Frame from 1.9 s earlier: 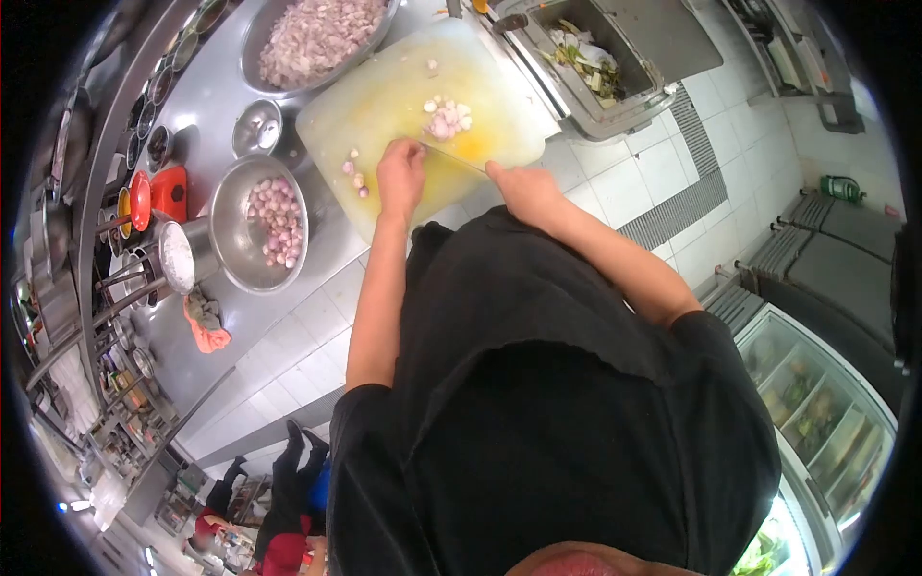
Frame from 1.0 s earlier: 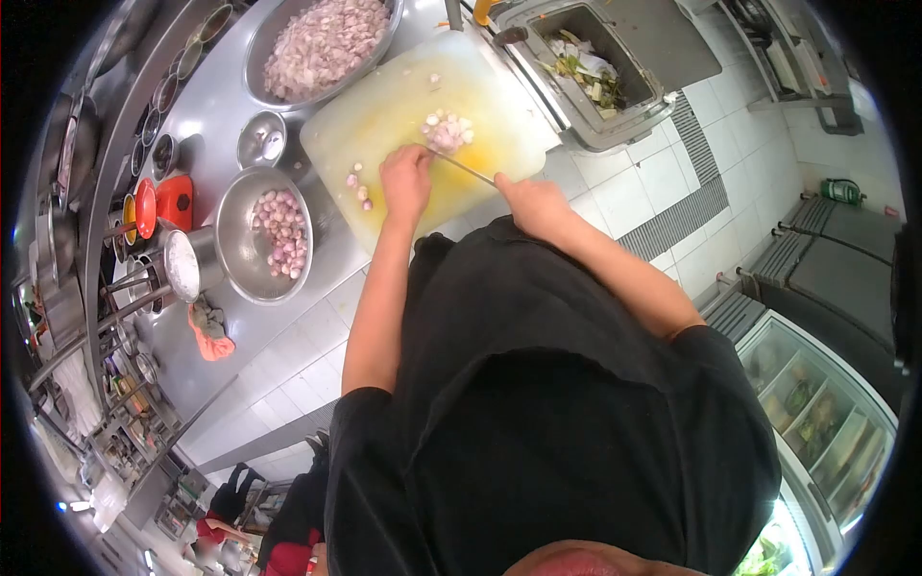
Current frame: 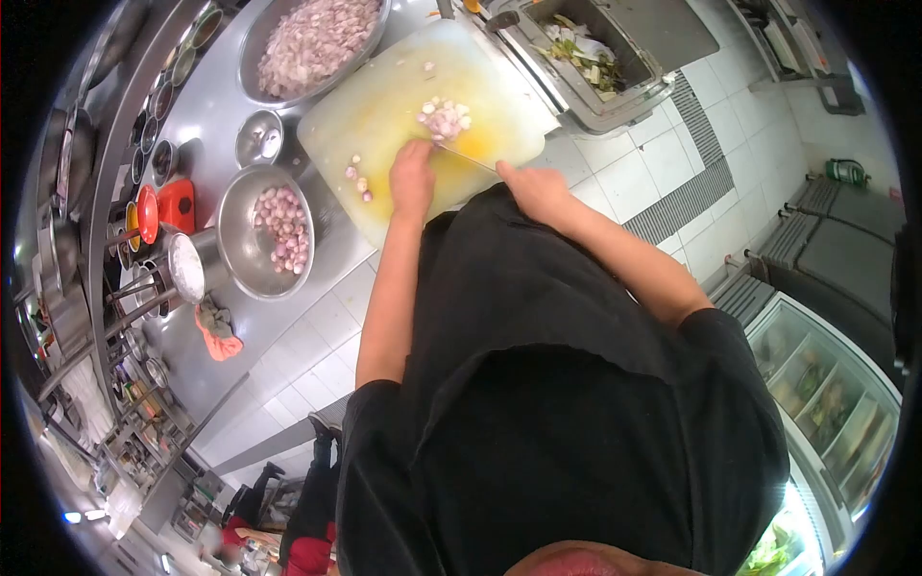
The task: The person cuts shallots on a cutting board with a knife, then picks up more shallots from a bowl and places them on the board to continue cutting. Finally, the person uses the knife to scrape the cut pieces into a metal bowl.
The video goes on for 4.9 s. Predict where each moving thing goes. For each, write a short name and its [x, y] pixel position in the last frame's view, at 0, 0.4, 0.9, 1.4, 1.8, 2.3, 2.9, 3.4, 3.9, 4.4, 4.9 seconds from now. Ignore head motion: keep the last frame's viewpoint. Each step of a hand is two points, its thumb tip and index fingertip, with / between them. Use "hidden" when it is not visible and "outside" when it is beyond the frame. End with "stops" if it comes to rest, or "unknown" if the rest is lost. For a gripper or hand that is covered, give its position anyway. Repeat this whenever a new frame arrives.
kitchen knife with yellow handle: [474, 161] [469, 161] [466, 159] [461, 173] [471, 155] [470, 161] [469, 162] [411, 147] [411, 147] [429, 138] [455, 162]
small peeled shallot: [356, 158] [356, 158] [356, 158] [346, 152] [416, 152] [427, 148] [425, 150] hidden hidden hidden hidden
peeled pink shallot: [351, 173] [351, 173] [351, 173] [351, 173] [351, 173] [351, 173] [351, 173] [351, 173] [351, 173] [373, 170] [397, 168]
left hand: [424, 156]/[432, 147] [429, 154]/[430, 150] [427, 154]/[431, 151] [359, 155]/[359, 150] [421, 155]/[420, 153] [426, 152]/[426, 151] [427, 155]/[430, 152] [424, 193]/[399, 158] [457, 232]/[486, 172] [344, 174]/[336, 167] [398, 172]/[398, 166]
right hand: [522, 187]/[514, 176] [517, 188]/[509, 179] [519, 188]/[509, 176] [518, 196]/[505, 180] [524, 188]/[511, 172] [518, 190]/[507, 177] [518, 190]/[505, 173] [447, 172]/[425, 137] [471, 204]/[425, 204] [483, 168]/[462, 146] [505, 190]/[491, 172]

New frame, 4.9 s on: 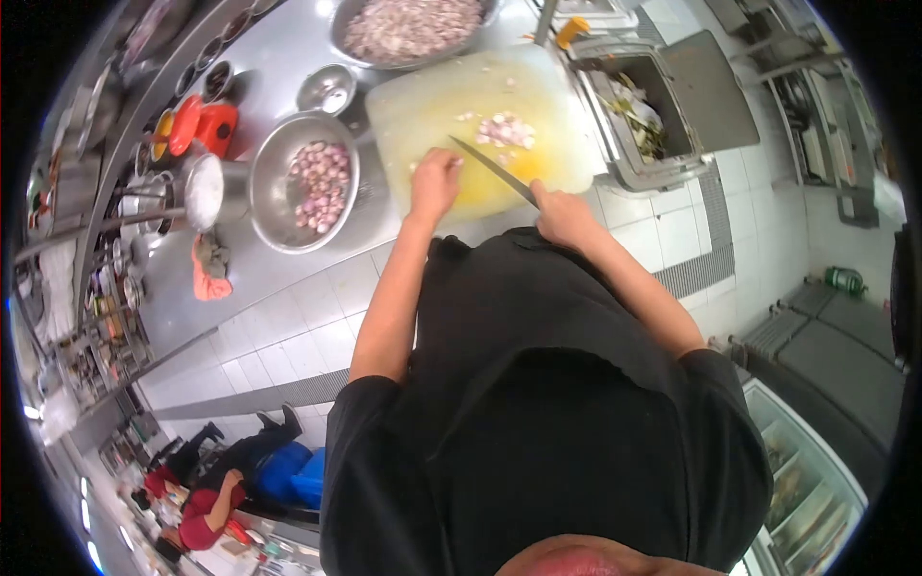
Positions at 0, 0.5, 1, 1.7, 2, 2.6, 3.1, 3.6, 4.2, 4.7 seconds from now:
peeled pink shallot: [455, 163] [459, 162] [462, 158] [464, 153] [470, 148] [479, 153] [475, 155] [476, 156] [475, 155] hidden
left hand: [456, 166]/[458, 160] [461, 166]/[460, 160] [463, 161]/[462, 156] [463, 155]/[464, 153] [466, 155]/[472, 150] [472, 161]/[482, 155] [470, 163]/[479, 156] [473, 160]/[478, 156] [472, 159]/[475, 158] [418, 167]/[417, 159]

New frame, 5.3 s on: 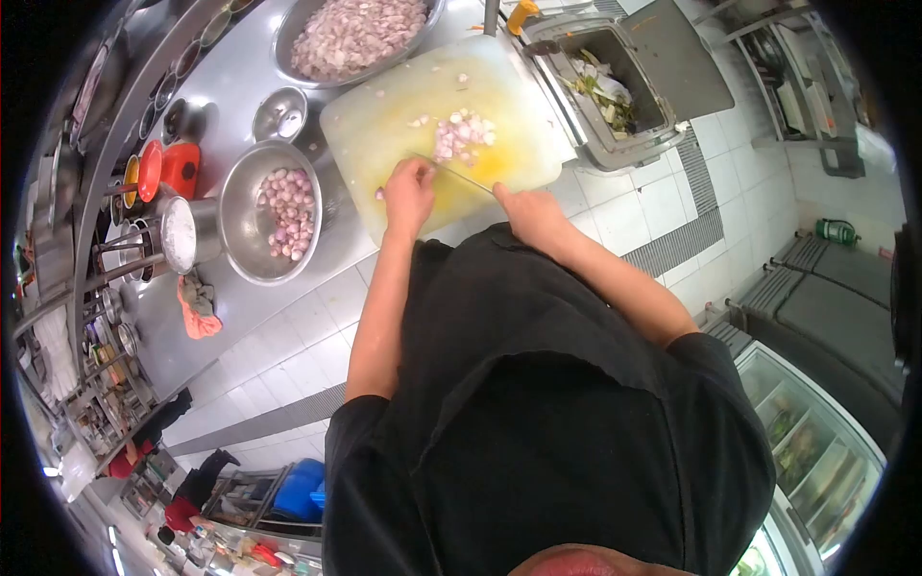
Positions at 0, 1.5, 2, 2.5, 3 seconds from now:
kitchen knife with yellow handle: [470, 180] [484, 180] [477, 179] [487, 175] [490, 169]
peeled pink shallot: [424, 171] [439, 164] [439, 165] [445, 154] [447, 155]
left hand: [431, 173]/[426, 170] [436, 166]/[438, 160] [440, 165]/[439, 161] [445, 159]/[447, 156] [445, 162]/[449, 156]
right hand: [518, 214]/[509, 200] [532, 214]/[523, 199] [526, 211]/[516, 196] [532, 212]/[523, 197] [535, 209]/[526, 192]

